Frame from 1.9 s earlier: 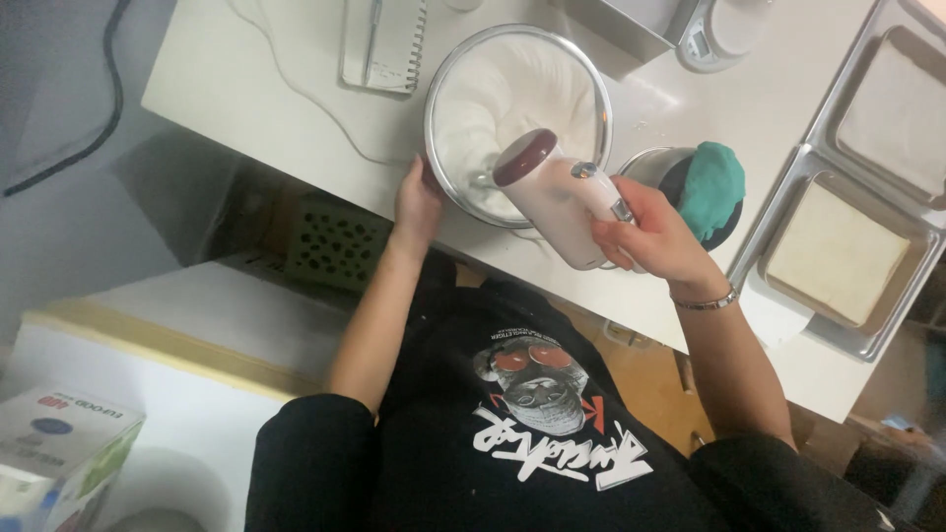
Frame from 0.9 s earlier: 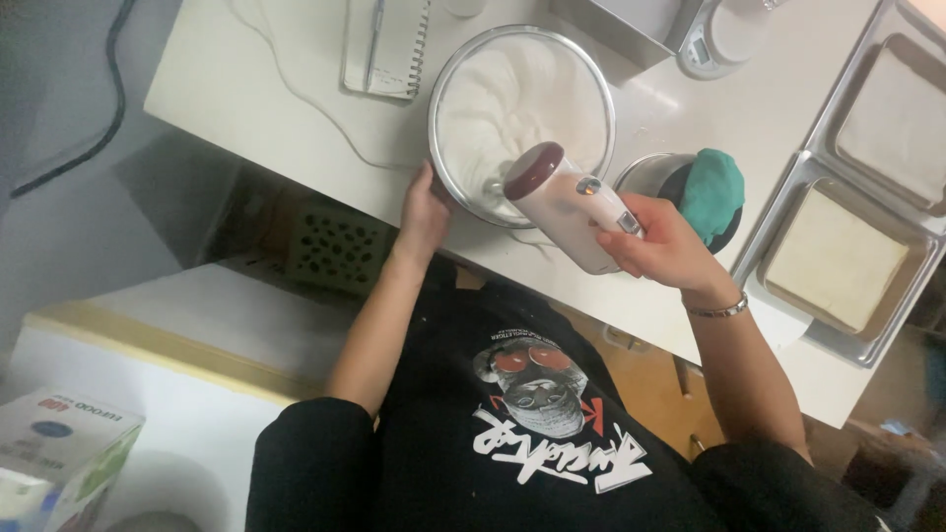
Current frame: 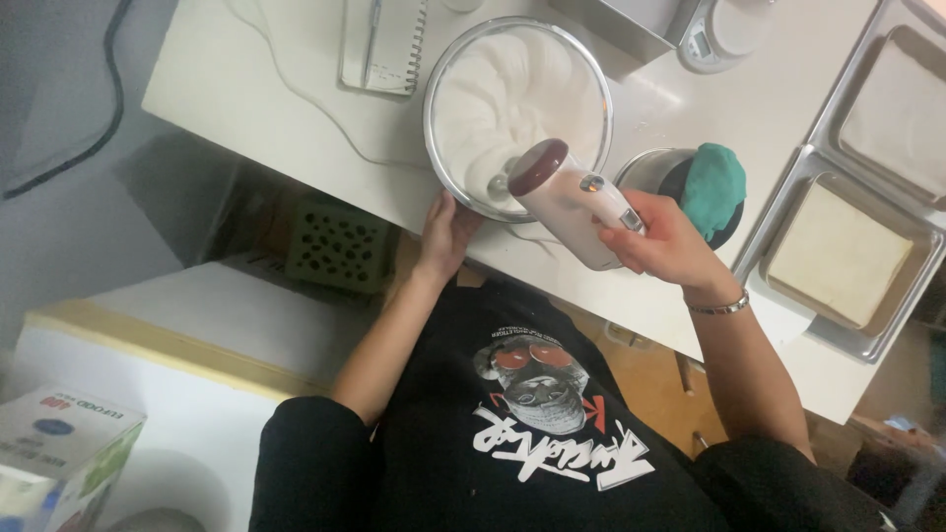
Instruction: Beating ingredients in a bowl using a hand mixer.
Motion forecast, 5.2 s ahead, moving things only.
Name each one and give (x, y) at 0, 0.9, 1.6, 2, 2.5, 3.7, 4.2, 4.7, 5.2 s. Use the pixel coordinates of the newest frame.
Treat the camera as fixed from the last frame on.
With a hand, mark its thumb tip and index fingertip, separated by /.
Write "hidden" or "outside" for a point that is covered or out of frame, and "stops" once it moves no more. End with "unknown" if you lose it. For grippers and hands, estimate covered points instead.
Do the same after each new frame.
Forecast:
white and maroon hand mixer: (572, 202) (577, 203) (587, 205) (590, 152) (565, 163) (605, 118) (555, 92) (527, 123) (523, 161)
right hand: (604, 235)/(596, 226) (608, 233)/(600, 225) (617, 234)/(610, 229) (625, 173)/(611, 167) (598, 180)/(590, 182) (644, 112)/(631, 119) (584, 77)/(578, 87) (555, 115)/(547, 123) (547, 161)/(561, 181)

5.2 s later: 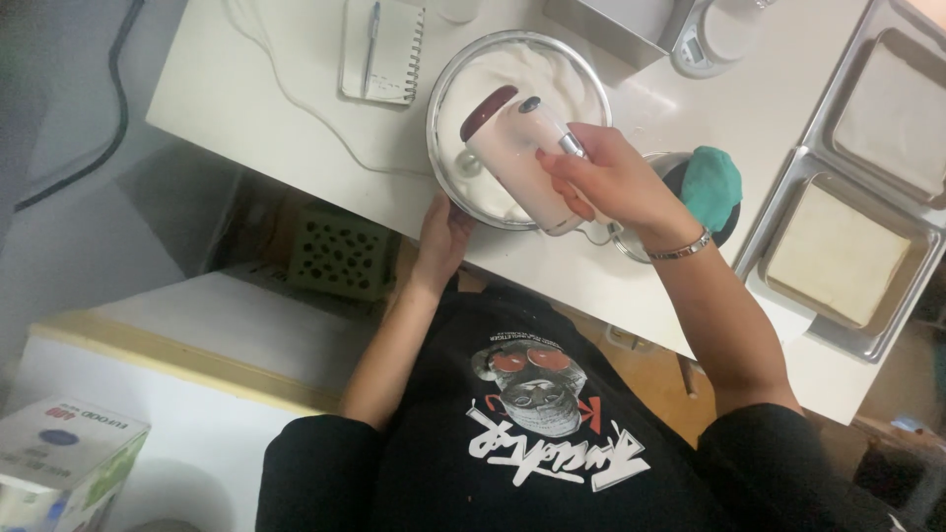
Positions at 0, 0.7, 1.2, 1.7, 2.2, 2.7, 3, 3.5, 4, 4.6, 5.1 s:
white and maroon hand mixer: (522, 160) (556, 195) (594, 203) (628, 185) (639, 143) (619, 99) (605, 91) (571, 85) (568, 121) (600, 146) (573, 90)
right hand: (546, 159)/(559, 178) (586, 210)/(578, 210) (626, 217)/(622, 220) (665, 196)/(654, 200) (680, 143)/(668, 150) (659, 91)/(649, 102) (642, 76)/(637, 94) (600, 70)/(597, 82) (602, 115)/(596, 130) (634, 144)/(625, 157) (612, 68)/(602, 80)

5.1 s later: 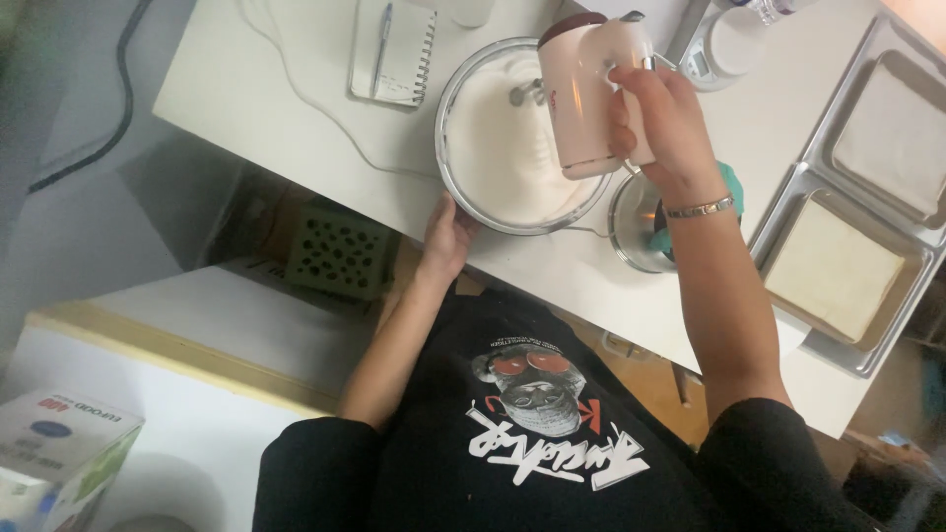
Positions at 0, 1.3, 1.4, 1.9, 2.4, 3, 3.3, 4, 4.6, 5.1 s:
white and maroon hand mixer: (587, 95) (564, 182) (572, 190) (577, 160) (556, 136) (574, 165) (599, 150) (559, 147) (604, 190) (628, 124)
right hand: (626, 74)/(615, 86) (595, 178)/(593, 194) (601, 188)/(604, 208) (600, 156)/(603, 176) (581, 127)/(584, 150) (596, 155)/(601, 178) (633, 141)/(618, 150) (602, 136)/(586, 144) (636, 190)/(630, 204) (670, 108)/(654, 121)

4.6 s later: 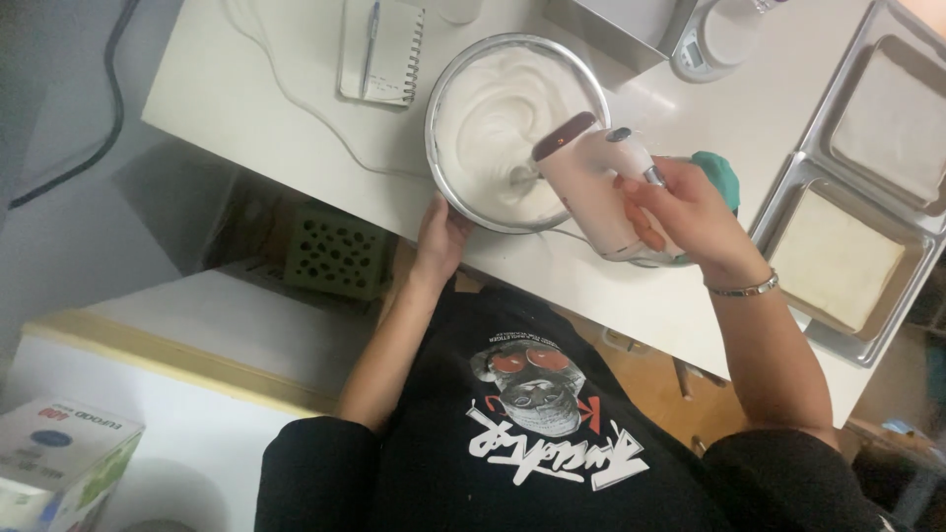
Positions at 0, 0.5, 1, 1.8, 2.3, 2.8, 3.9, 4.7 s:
white and maroon hand mixer: (594, 185) (617, 116) (573, 84) (517, 125) (515, 162) (543, 189) (624, 210) (659, 168)
left hand: (438, 195)/(455, 185) (437, 194)/(454, 185) (438, 194)/(454, 183) (437, 196)/(458, 184) (436, 195)/(455, 181) (421, 129)/(440, 129) (426, 149)/(444, 146) (450, 207)/(464, 198)
right hand: (627, 183)/(621, 198) (659, 99)/(643, 112) (615, 55)/(601, 63) (542, 109)/(545, 136) (540, 155)/(553, 183) (571, 196)/(569, 206) (664, 227)/(650, 224) (700, 163)/(683, 176)

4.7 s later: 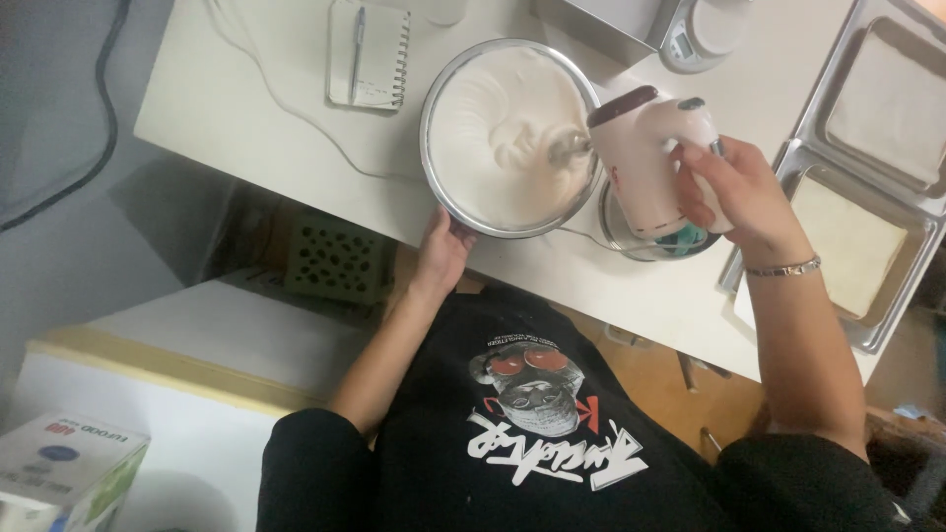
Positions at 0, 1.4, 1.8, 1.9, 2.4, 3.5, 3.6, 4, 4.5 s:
white and maroon hand mixer: (647, 161) (597, 178) (602, 121) (589, 109) (537, 115) (558, 207) (571, 211) (620, 186) (605, 113)
right hand: (688, 154)/(672, 167) (630, 173)/(620, 188) (638, 99)/(623, 120) (630, 84)/(613, 99) (567, 86)/(553, 101) (585, 230)/(580, 224) (597, 235)/(592, 231) (646, 200)/(637, 200) (635, 110)/(627, 119)

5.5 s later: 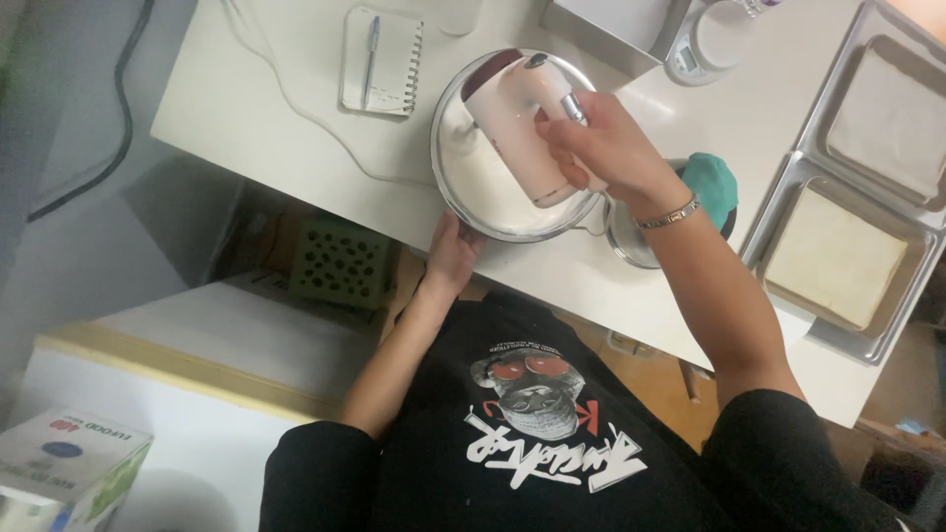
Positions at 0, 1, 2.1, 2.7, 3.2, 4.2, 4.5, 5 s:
white and maroon hand mixer: (523, 127) (588, 209) (598, 174) (627, 114) (581, 93) (529, 157) (535, 184) (570, 209)
left hand: (449, 212)/(465, 201) (450, 211)/(467, 199) (451, 211)/(465, 202) (450, 209)/(466, 200) (452, 211)/(466, 203) (448, 210)/(465, 200) (436, 192)/(453, 184) (432, 120)/(447, 121)
right hand: (545, 126)/(540, 134) (613, 225)/(608, 223) (630, 176)/(619, 181) (669, 95)/(665, 116) (618, 68)/(609, 83) (551, 159)/(550, 166) (563, 201)/(559, 201) (603, 237)/(596, 232)

